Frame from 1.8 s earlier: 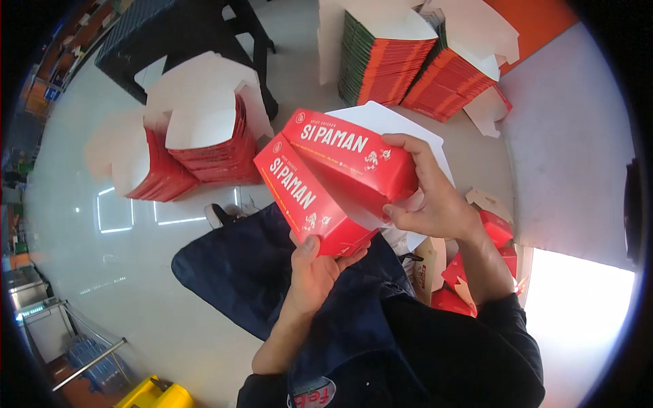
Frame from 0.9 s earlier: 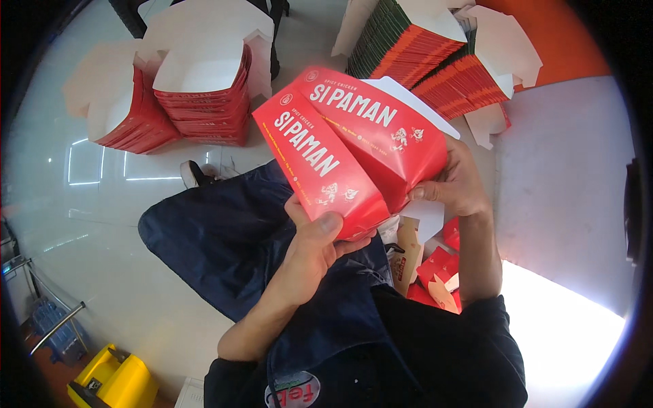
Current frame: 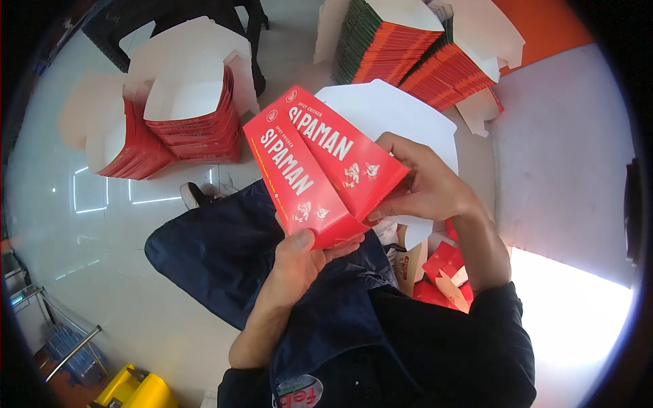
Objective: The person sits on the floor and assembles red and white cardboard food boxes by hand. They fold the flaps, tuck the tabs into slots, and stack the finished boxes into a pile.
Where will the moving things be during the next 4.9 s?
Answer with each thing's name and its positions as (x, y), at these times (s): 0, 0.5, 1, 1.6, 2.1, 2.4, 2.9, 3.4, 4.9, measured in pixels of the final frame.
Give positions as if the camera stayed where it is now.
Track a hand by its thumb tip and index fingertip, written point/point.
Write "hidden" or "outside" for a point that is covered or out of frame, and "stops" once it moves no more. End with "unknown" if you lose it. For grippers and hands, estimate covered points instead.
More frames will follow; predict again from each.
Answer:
red and white food box: (301, 187) (293, 181) (287, 181) (276, 171) (273, 167) (260, 173) (256, 172) (267, 199) (254, 217)
red and white food box: (347, 151) (344, 154) (337, 150) (327, 138) (323, 143) (313, 149) (306, 146) (308, 152) (296, 163)
left hand: (302, 227)/(338, 196) (285, 235)/(329, 199) (286, 237)/(327, 202) (282, 231)/(323, 192) (263, 213)/(312, 182) (246, 210)/(308, 174) (239, 218)/(314, 192) (231, 199)/(311, 196) (292, 246)/(241, 228)
right hand: (372, 213)/(362, 169) (380, 224)/(365, 190) (367, 236)/(363, 194) (350, 218)/(366, 192) (344, 227)/(342, 200) (383, 205)/(375, 192) (383, 204)/(379, 192) (369, 200)/(366, 185) (333, 247)/(318, 220)

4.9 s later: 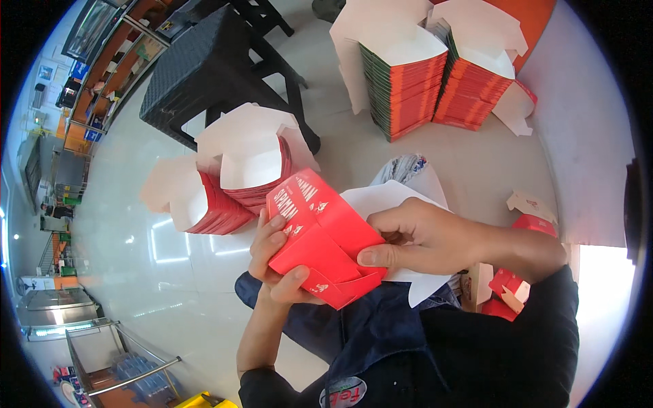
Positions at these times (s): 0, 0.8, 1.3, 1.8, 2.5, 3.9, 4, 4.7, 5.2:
red and white food box: (311, 260) (295, 246) (291, 244) (284, 233) (280, 222) (292, 225) (296, 219) (288, 228) (310, 277)
red and white food box: (337, 219) (315, 204) (311, 202) (306, 195) (304, 190) (305, 212) (308, 207) (290, 209) (321, 249)
red and white food box: (515, 106) (515, 106) (515, 106) (515, 106) (515, 106) (516, 103) (512, 104) (530, 120) (295, 156)
left hand: (347, 279)/(301, 268) (346, 253)/(295, 237) (343, 253)/(304, 240) (333, 245)/(310, 234) (326, 245)/(316, 249) (327, 240)/(298, 233) (335, 234)/(305, 226) (349, 229)/(319, 220) (314, 253)/(309, 224)
right hand: (365, 276)/(359, 258) (364, 251)/(366, 232) (358, 259)/(356, 246) (352, 252)/(358, 238) (353, 250)/(359, 238) (495, 132)/(502, 122) (494, 127)/(497, 119) (538, 123)/(546, 118) (415, 98)/(382, 97)

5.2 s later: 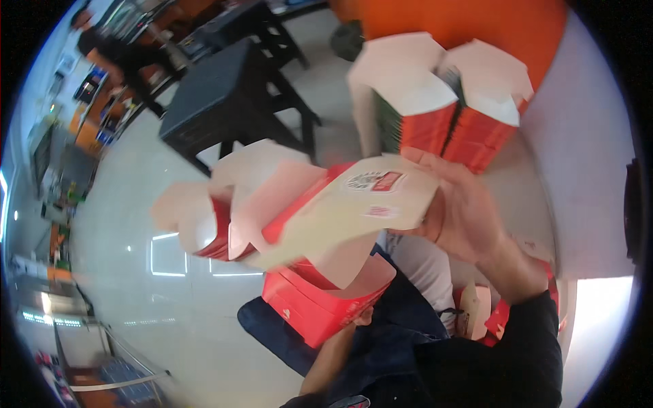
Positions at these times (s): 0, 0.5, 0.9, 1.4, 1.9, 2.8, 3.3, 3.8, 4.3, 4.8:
red and white food box: (318, 311) (283, 296) (289, 288) (289, 293) (281, 290) (281, 286) (284, 288) (273, 291) (268, 292) (276, 292)
red and white food box: (332, 286) (284, 272) (292, 265) (296, 275) (290, 279) (288, 273) (292, 278) (281, 277) stops
red and white food box: (332, 214) (313, 191) (358, 225) (358, 229) (307, 240) (318, 240) (318, 243) (307, 246) (300, 244) (303, 239)
left hand: (325, 289)/(321, 261) (290, 319)/(291, 280) (293, 308)/(303, 272) (285, 309)/(301, 274) (291, 316)/(311, 275) (283, 305)/(313, 269) (281, 307)/(314, 269) (279, 313)/(305, 272) (275, 315)/(298, 273) (270, 305)/(299, 264)
right hand: (438, 165)/(406, 154) (367, 261)/(342, 256) (396, 322)/(377, 315) (413, 339)/(371, 321) (331, 304)/(321, 288) (354, 274)/(351, 266) (359, 281)/(353, 277) (360, 281)/(346, 278) (353, 284)/(341, 280) (357, 277)/(337, 273)

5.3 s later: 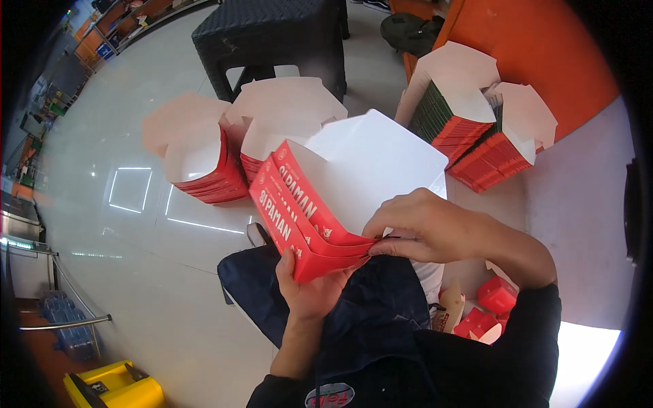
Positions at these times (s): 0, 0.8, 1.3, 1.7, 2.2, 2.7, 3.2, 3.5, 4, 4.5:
red and white food box: (291, 237) (302, 239) (295, 240) (299, 239) (298, 235) (294, 228) (295, 241) (308, 278) (358, 321) (349, 316)
red and white food box: (304, 222) (307, 220) (299, 220) (304, 221) (303, 214) (304, 207) (299, 222) (316, 260) (359, 296) (344, 293)
red and white food box: (337, 189) (334, 185) (321, 186) (328, 187) (325, 185) (326, 177) (323, 187) (339, 229) (351, 286) (346, 280)
left hand: (284, 249)/(326, 214) (282, 242)/(330, 210) (276, 245)/(321, 211) (279, 242)/(325, 209) (282, 240)/(329, 209) (282, 238)/(323, 205) (272, 242)/(315, 207) (292, 301)/(340, 279) (351, 325)/(335, 315) (343, 317)/(330, 311)
right hand: (380, 256)/(369, 240) (360, 248)/(353, 224) (356, 249)/(349, 237) (374, 229)/(373, 213) (363, 249)/(363, 240) (360, 253)/(370, 244) (385, 250)/(369, 205) (379, 280)/(373, 268) (358, 277)/(356, 263) (374, 298)/(364, 272)

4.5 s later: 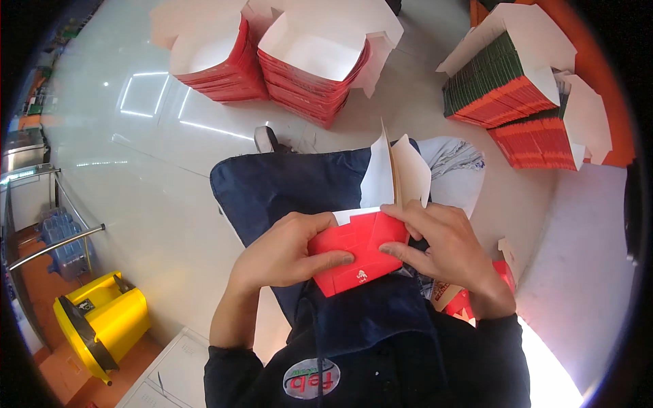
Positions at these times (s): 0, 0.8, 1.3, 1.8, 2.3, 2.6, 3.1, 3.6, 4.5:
red and white food box: (355, 260) (349, 251) (359, 260) (355, 274) (356, 269) (347, 270) (339, 271) (346, 268) (415, 217)
red and white food box: (357, 230) (352, 220) (363, 231) (356, 247) (358, 241) (346, 243) (334, 244) (341, 240) (425, 212)
red and white food box: (362, 214) (357, 208) (367, 214) (357, 218) (359, 212) (344, 212) (333, 214) (338, 213) (440, 201)
left hand: (348, 260)/(334, 248) (338, 252)/(323, 239) (347, 255)/(335, 242) (356, 269)/(333, 254) (354, 261)/(333, 249) (351, 259)/(331, 249) (344, 261)/(328, 252) (340, 265)/(325, 256) (418, 274)/(429, 263)
right hand: (390, 246)/(388, 211) (418, 249)/(418, 235) (386, 256)/(392, 238) (382, 274)/(386, 265) (379, 266)/(384, 259) (369, 272)/(371, 262) (362, 268)/(358, 260) (371, 261)/(371, 253) (428, 271)/(447, 229)

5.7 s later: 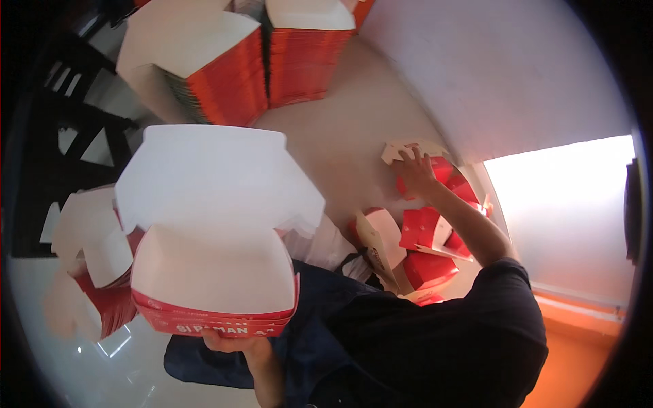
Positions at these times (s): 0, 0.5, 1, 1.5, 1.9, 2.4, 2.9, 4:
red and white food box: (214, 321) (206, 329) (193, 339) (194, 331) (183, 339) (173, 326) (172, 326) (168, 338)
red and white food box: (214, 311) (205, 317) (192, 327) (191, 315) (179, 322) (171, 312) (170, 311) (168, 325)
red and white food box: (216, 263) (201, 273) (196, 311) (189, 295) (177, 304) (171, 301) (169, 300) (165, 313)
red and white food box: (423, 173) (394, 113) (207, 235) (167, 240) (168, 268) (150, 286) (146, 297) (151, 298)
left hand: (260, 297)/(203, 324) (188, 333)/(186, 296) (179, 347)/(176, 308) (186, 339)/(179, 304) (173, 347)/(168, 309) (184, 344)/(179, 301) (185, 347)/(180, 300) (191, 356)/(175, 312)
right hand: (403, 195)/(394, 162) (422, 125)/(425, 108) (295, 258)/(271, 221) (256, 262)/(221, 205) (246, 292)/(236, 288) (215, 311)/(203, 293) (210, 319)/(193, 304) (225, 303)/(204, 305)

